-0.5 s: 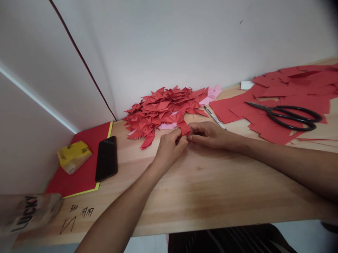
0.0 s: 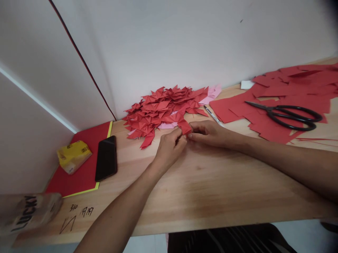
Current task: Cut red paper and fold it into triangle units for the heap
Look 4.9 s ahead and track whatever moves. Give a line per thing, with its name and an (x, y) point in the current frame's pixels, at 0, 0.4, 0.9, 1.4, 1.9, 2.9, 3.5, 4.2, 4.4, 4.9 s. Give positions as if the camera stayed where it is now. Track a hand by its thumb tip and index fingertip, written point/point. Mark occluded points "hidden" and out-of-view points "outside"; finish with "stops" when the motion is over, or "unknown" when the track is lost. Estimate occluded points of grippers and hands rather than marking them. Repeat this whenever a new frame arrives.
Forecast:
folded red paper unit: (185, 128) (184, 127) (183, 128) (184, 129) (185, 126) (181, 126) (180, 126) (181, 128) (181, 127) (191, 116)
left hand: (183, 137)/(183, 144) (182, 135)/(182, 143) (182, 135)/(180, 142) (180, 138)/(180, 143) (180, 130)/(174, 127) (167, 127)/(165, 123) (164, 126)/(166, 122) (162, 130)/(167, 129) (163, 130)/(169, 128) (169, 130)/(174, 127)
right hand: (188, 137)/(189, 140) (188, 135)/(192, 141) (188, 136)/(193, 141) (190, 129)/(192, 137) (189, 126)/(191, 131) (187, 126)/(192, 136) (189, 119)/(193, 128) (195, 122)/(200, 128) (196, 122)/(200, 127) (205, 111)/(210, 116)

